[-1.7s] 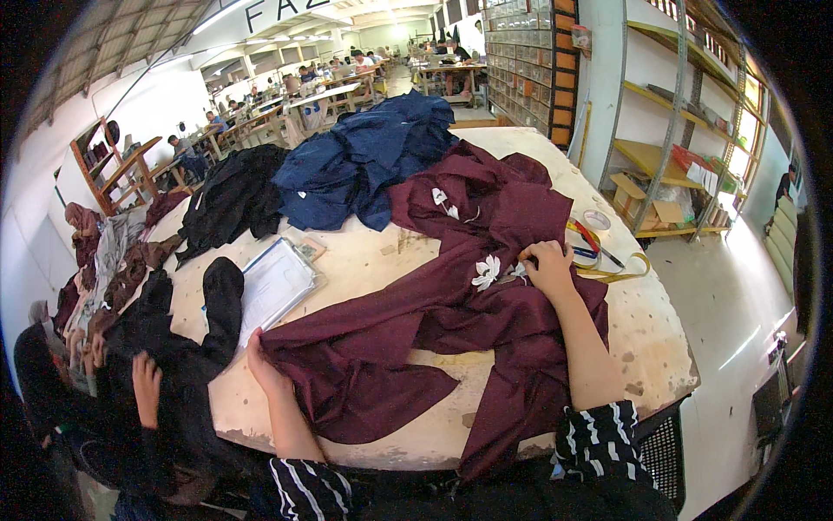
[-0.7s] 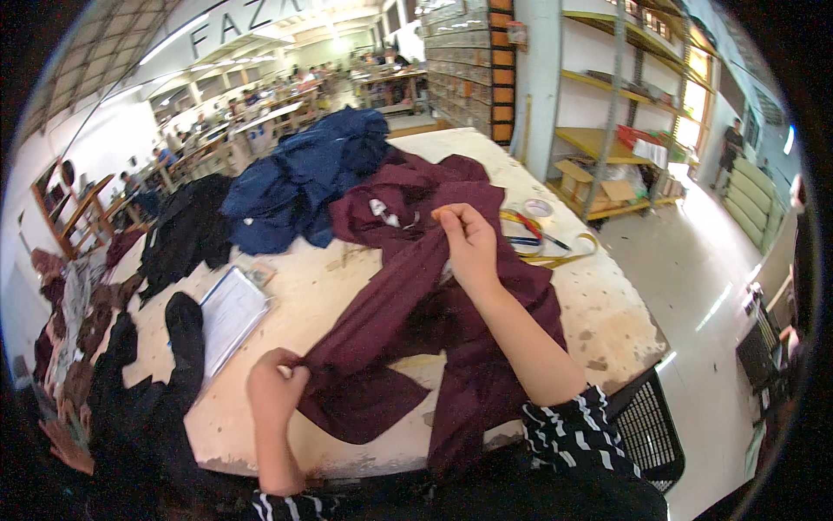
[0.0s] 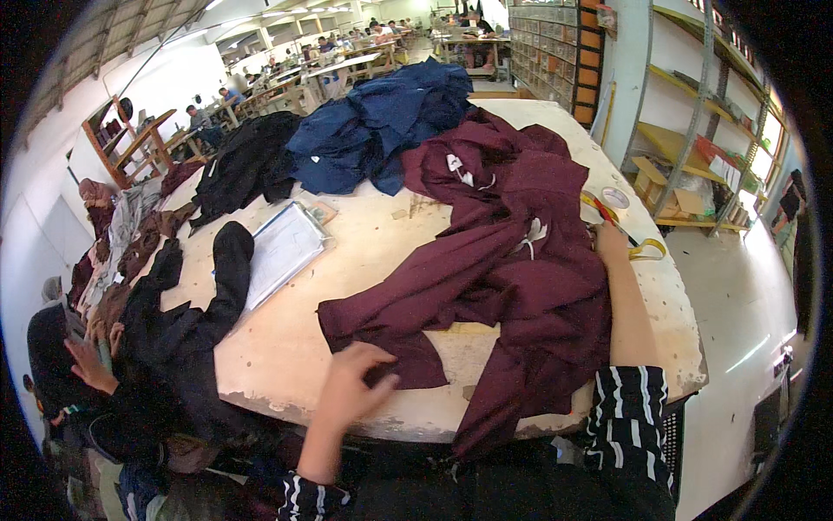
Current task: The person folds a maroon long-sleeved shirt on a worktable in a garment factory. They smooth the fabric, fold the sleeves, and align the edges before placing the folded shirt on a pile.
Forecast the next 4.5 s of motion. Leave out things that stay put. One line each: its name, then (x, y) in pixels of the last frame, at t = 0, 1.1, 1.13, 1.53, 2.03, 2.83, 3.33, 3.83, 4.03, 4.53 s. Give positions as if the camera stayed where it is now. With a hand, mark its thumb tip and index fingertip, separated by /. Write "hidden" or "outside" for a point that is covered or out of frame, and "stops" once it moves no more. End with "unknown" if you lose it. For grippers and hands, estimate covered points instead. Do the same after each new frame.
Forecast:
maroon garment with white flowers: (501, 287) (510, 268) stops
dark blue thread snips: hidden (520, 295) (510, 301) (501, 321) (516, 317) (508, 318) (512, 318) (509, 324) (511, 323) (496, 329)
left hand: (393, 377)/(389, 357) (448, 313)/(426, 315) (452, 318)/(430, 319) (470, 335)/(457, 328) (460, 332)/(460, 334) (470, 337)/(462, 320) (443, 317)/(446, 320) (469, 333)/(465, 326) (462, 333)/(459, 330) (455, 330)/(455, 327)
right hand: (597, 235)/(594, 227) (512, 280)/(512, 286) (495, 295)/(493, 298) (466, 331)/(469, 326) (491, 303)/(478, 306) (473, 321)/(472, 325) (483, 310)/(479, 316) (471, 327)/(473, 328) (471, 325)/(473, 323) (490, 316)/(488, 328)

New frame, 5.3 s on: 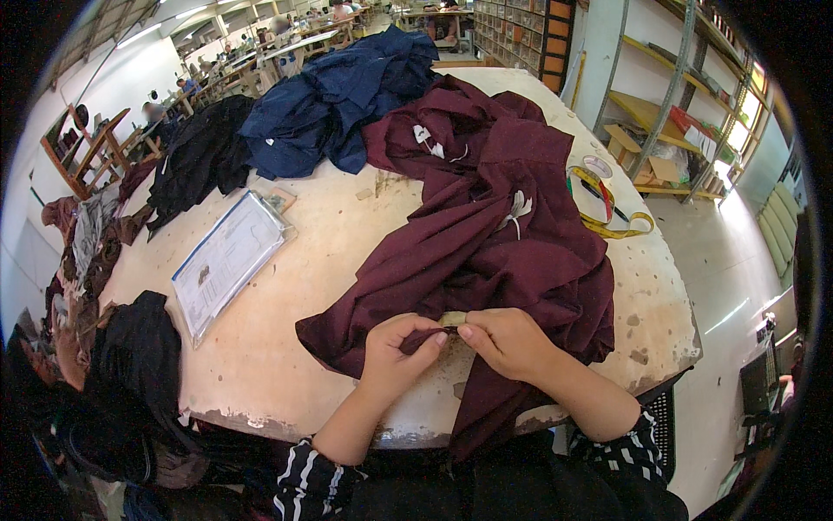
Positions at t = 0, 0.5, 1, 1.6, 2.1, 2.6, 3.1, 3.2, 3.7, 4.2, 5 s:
dark blue thread snips: (456, 331) (451, 328) (449, 329) (447, 329) (447, 329) (445, 330) (447, 330) (448, 330) (446, 329) (460, 317) (487, 309)
left hand: (441, 338)/(438, 331) (434, 332)/(432, 326) (415, 320)/(416, 317) (434, 333)/(430, 329) (435, 335)/(431, 330) (435, 335)/(432, 332) (439, 337)/(435, 332) (438, 338)/(435, 333) (436, 336)/(433, 332) (428, 333)/(426, 329) (444, 332)/(439, 333)
right hand: (461, 332)/(464, 333) (457, 328)/(460, 333) (477, 305)/(484, 329) (453, 330)/(459, 336) (453, 328)/(461, 340) (453, 327)/(458, 341) (455, 328)/(460, 346) (456, 326)/(461, 346) (453, 328)/(462, 348) (464, 321)/(468, 336) (451, 325)/(453, 318)

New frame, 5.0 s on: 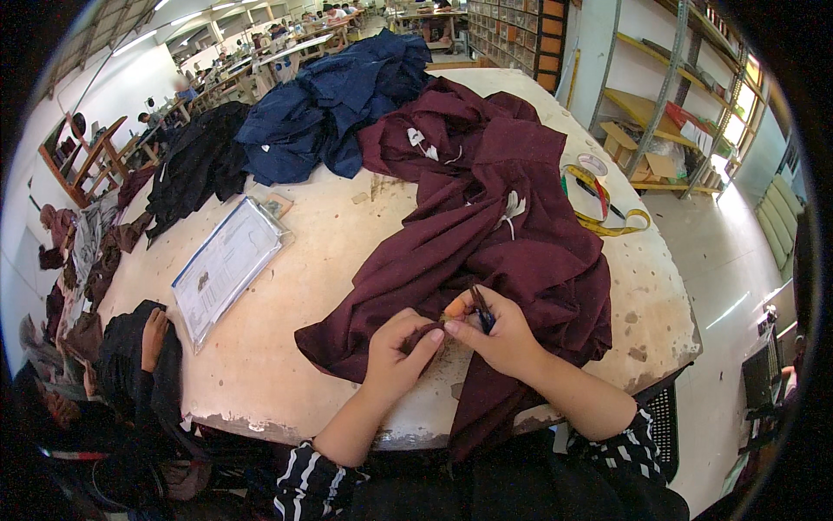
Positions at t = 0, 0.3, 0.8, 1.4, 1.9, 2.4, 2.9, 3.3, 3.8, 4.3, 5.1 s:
maroon garment with white flowers: (493, 260) (496, 261) (495, 259) (495, 262) (496, 263) (497, 264) (487, 265) (503, 275) (511, 276) (516, 267) (512, 268)
dark blue thread snips: (483, 310) (480, 313) (485, 298) (457, 322) (454, 326) (453, 327) (480, 327) (634, 213) (650, 219) (466, 331) (478, 320)
left hand: (440, 334)/(436, 334) (442, 338)/(428, 333) (439, 333)/(434, 321) (428, 334)/(431, 323) (433, 338)/(435, 329) (435, 338)/(436, 331) (447, 339)/(442, 332) (397, 319)/(394, 306) (395, 319)/(394, 312) (432, 334)/(425, 328) (434, 336)/(427, 320)
right hand: (447, 326)/(449, 319) (445, 332)/(448, 326) (462, 310)/(456, 319) (451, 335)/(476, 327) (446, 340)/(473, 329) (448, 338)/(475, 330) (451, 338)/(461, 322) (610, 202)/(606, 207) (625, 203)/(626, 209) (441, 343)/(439, 316) (446, 336)/(448, 318)

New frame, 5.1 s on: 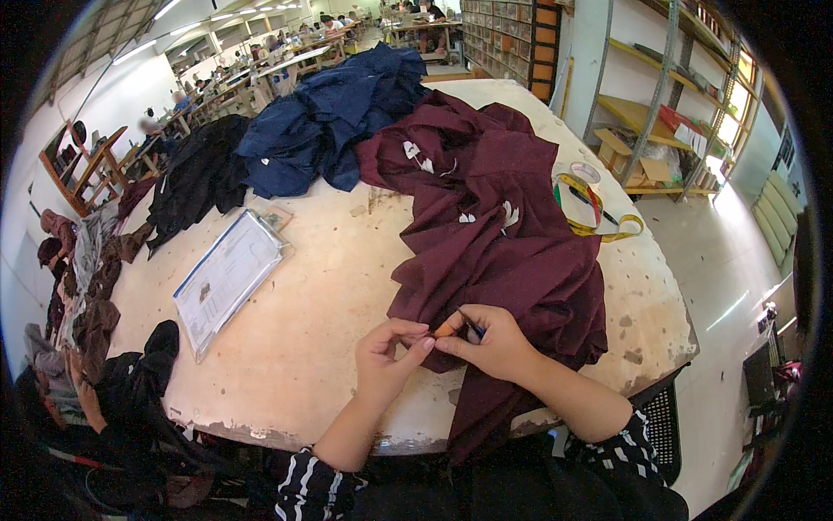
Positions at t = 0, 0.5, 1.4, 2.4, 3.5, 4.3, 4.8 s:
dark blue thread snips: (472, 327) (472, 331) (469, 335) (440, 334) (435, 336) (436, 335) (464, 303)
left hand: (431, 343)/(424, 328) (429, 350)/(422, 365) (441, 352)/(440, 332) (424, 341)/(424, 338) (425, 341)/(422, 344) (422, 339)/(420, 340) (397, 325)/(398, 326)
right hand: (442, 343)/(444, 325) (442, 352)/(440, 334) (443, 348)/(446, 338) (448, 337)/(466, 344) (440, 340)/(462, 349) (438, 336)/(453, 348) (471, 297)/(473, 335)

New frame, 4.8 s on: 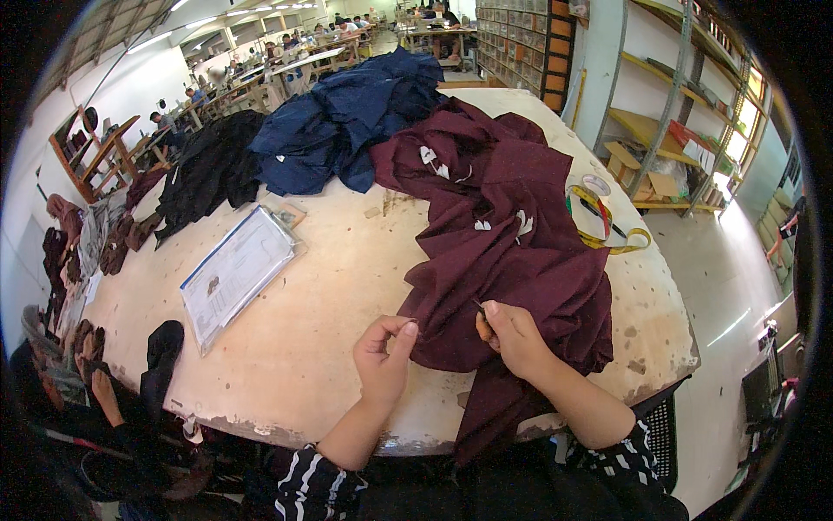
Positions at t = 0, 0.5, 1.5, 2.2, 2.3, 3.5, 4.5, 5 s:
maroon garment with white flowers: (514, 284) (504, 293) (440, 264) (412, 346) (418, 352) hidden hidden hidden
maroon garment with white flowers: (445, 146) (445, 146) (445, 146) (445, 146) (445, 146) (462, 153) (422, 297) (411, 287)
dark blue thread snips: (480, 307) (553, 305) (631, 300) (631, 300) (631, 300) (631, 300) (617, 284) (568, 235)
left hand: (411, 326)/(412, 328) (338, 322)/(351, 338) (367, 391)/(366, 364) (399, 431)/(382, 416) (393, 439)/(379, 421) (379, 295)/(373, 271) (323, 296)/(299, 283) (299, 288)/(297, 292)
right hand: (487, 302)/(486, 339) (558, 265)/(546, 261) (473, 256)/(481, 201) (443, 363)/(437, 321) (460, 352)/(456, 306) (484, 216)/(486, 203) (618, 299)/(620, 289) (461, 294)/(447, 262)

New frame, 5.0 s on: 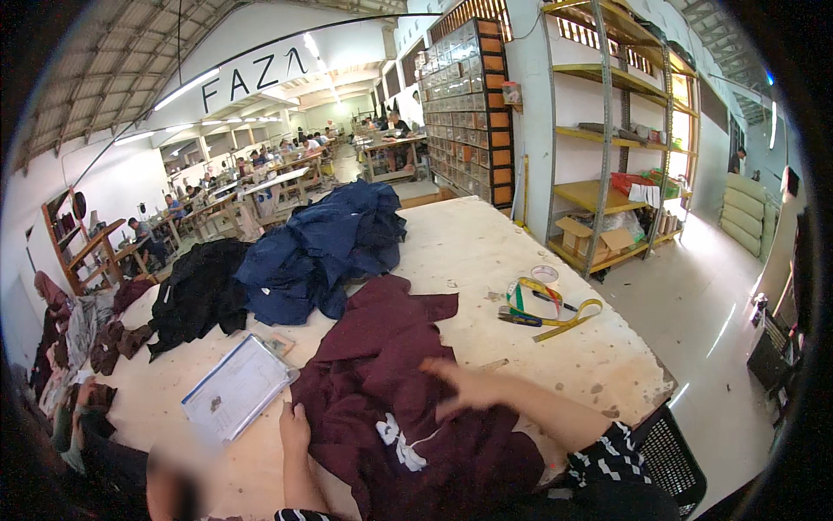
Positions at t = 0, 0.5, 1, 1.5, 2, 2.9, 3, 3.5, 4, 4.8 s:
maroon garment with white flowers: (397, 397) (397, 391) (371, 399) (386, 419) (405, 439) (392, 355) (416, 385) (423, 382) (409, 378) (445, 380)
left hand: (299, 406)/(296, 409) (307, 399)/(305, 403) (214, 384)/(226, 369) (306, 388)/(289, 375) (305, 427)/(286, 419) (253, 356)/(255, 352) (280, 391)/(285, 388) (324, 428)/(326, 428) (321, 434)/(323, 429) (313, 443)/(307, 433)
right hand: (439, 396)/(423, 373) (459, 371)/(449, 357) (425, 428)/(412, 415) (470, 353)/(468, 331) (477, 357)/(487, 346) (486, 257)/(487, 262) (516, 300)/(511, 307) (533, 370)/(531, 369) (540, 376)/(536, 370) (540, 376)/(549, 383)

